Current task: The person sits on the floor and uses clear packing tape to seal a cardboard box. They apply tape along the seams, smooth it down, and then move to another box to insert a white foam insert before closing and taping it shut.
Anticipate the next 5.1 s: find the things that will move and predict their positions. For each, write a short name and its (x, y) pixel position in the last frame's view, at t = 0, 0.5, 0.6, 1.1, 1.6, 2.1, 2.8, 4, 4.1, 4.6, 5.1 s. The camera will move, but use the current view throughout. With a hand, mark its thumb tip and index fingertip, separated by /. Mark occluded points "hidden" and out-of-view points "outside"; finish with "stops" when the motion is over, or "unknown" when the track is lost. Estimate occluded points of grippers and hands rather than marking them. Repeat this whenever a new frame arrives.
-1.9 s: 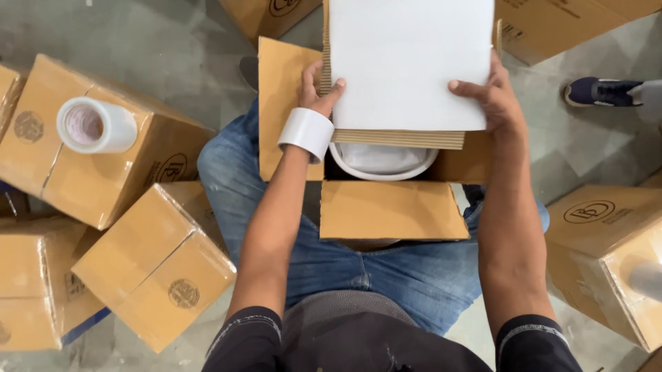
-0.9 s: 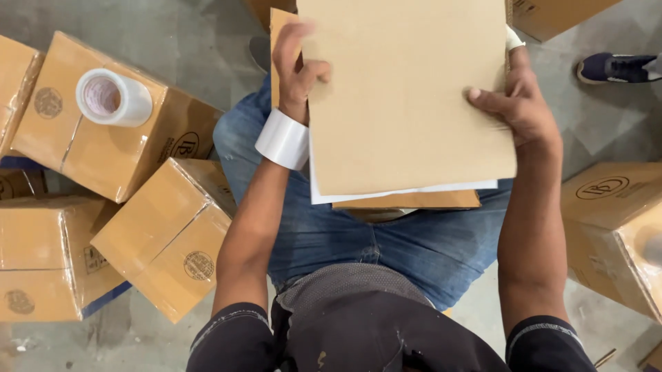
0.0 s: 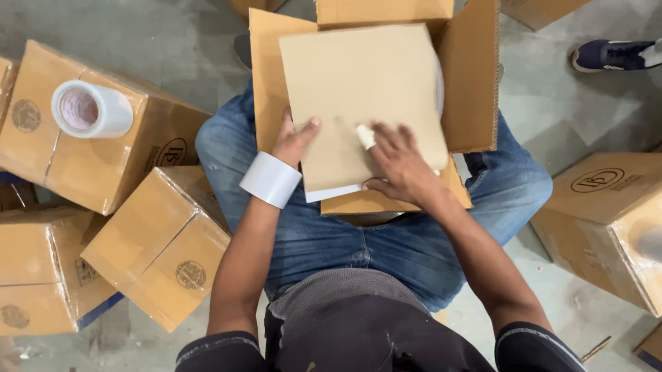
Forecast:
cardboard box: (388, 119) (388, 119) (388, 119) (388, 119) (388, 119) (388, 119) (388, 119) (356, 57) (355, 70) (354, 92) (361, 76)
white foam sheet: (333, 192) (360, 160) (362, 139) (124, 77) (220, 60) (356, 24) outside (354, 60) (354, 60) (354, 60) hidden
brown cardboard sheet: (364, 105) (373, 116) (398, 67) (376, 74) (359, 55) (355, 23) outside outside outside hidden hidden
left hand: (315, 119)/(305, 99) (311, 127)/(313, 122) (315, 135)/(311, 122) (129, 116)/(89, 104) (201, 91)/(172, 73) (311, 44)/outside outside (245, 64)/(230, 23) (265, 84)/(258, 51) (357, 154)/(334, 94) (357, 143)/(341, 81)
right hand: (366, 185)/(377, 135) (423, 139)/(415, 131) (462, 106)/(458, 108) (384, 120)/(370, 109) (362, 133)/(355, 108) (404, 71)/(432, 47) (401, 56)/(417, 37) (426, 115)/(449, 117) (412, 123)/(430, 125) (374, 149)/(380, 135) (379, 140)/(385, 132)

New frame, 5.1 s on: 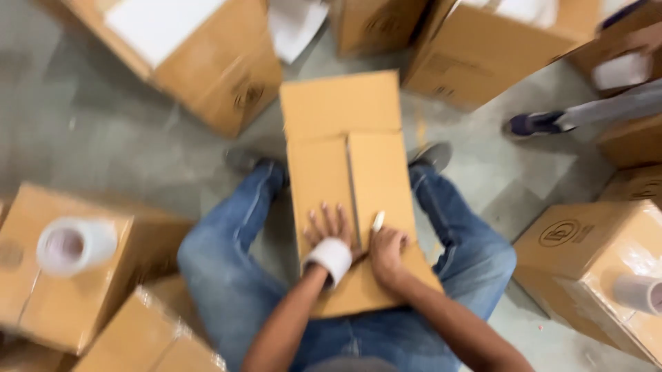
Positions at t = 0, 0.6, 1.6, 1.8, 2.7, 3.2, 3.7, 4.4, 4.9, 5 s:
cardboard box: (352, 196) (346, 176) (358, 168) (350, 156) (347, 169) (343, 165) (350, 192) (349, 190) (364, 192) (360, 192)
left hand: (367, 251)/(337, 206) (354, 241)/(367, 215) (359, 212)/(364, 201) (354, 210)/(359, 193) (361, 210)/(368, 209) (320, 154)/(312, 143) (320, 181)/(296, 167) (319, 181)/(307, 167) (332, 180)/(322, 175) (324, 181)/(314, 179)
right hand: (384, 241)/(387, 233) (384, 231)/(385, 217) (391, 233)/(402, 215) (392, 233)/(404, 214) (420, 187)/(424, 186) (398, 181)/(412, 178) (402, 185)/(416, 186) (395, 186)/(408, 184) (408, 190)/(423, 187) (405, 189)/(423, 185)

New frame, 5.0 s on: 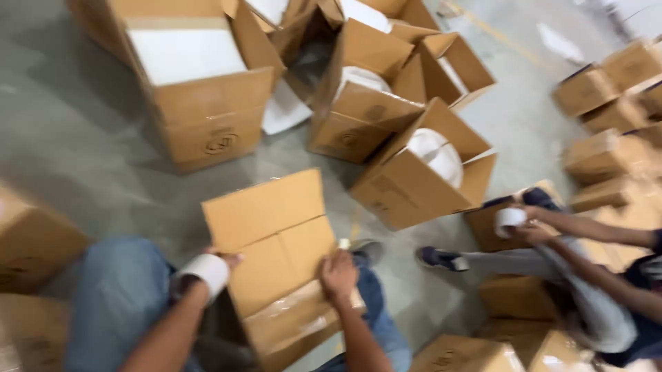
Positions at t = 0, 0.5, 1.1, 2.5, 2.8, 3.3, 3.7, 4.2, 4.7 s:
cardboard box: (284, 263) (286, 290) (284, 309) (283, 301) (287, 301) (286, 301) (287, 302) (285, 302) (293, 293)
left hand: (244, 259)/(233, 257) (213, 296)/(200, 283) outside/(275, 315) (283, 360)/(310, 340) (282, 363)/(314, 339) outside/(309, 342) (290, 370)/(311, 338) (295, 349)/(311, 334) (297, 348)/(316, 321)
right hand: (328, 256)/(344, 249) (320, 256)/(340, 247) (292, 258)/(300, 238) (286, 251)/(287, 239) (291, 250)/(287, 236) (288, 250)/(287, 239) (287, 251)/(286, 242) (287, 257)/(288, 243) (293, 262)/(301, 243)

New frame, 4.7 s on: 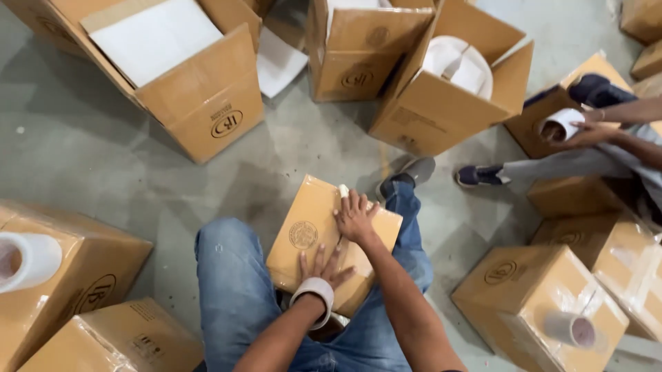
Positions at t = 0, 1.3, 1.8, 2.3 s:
left hand: (333, 291)/(352, 271) (333, 298)/(353, 277) (327, 324)/(351, 270) (337, 303)/(354, 278)
right hand: (335, 216)/(344, 199) (326, 220)/(342, 207) (319, 223)/(331, 207) (317, 237)/(331, 213)

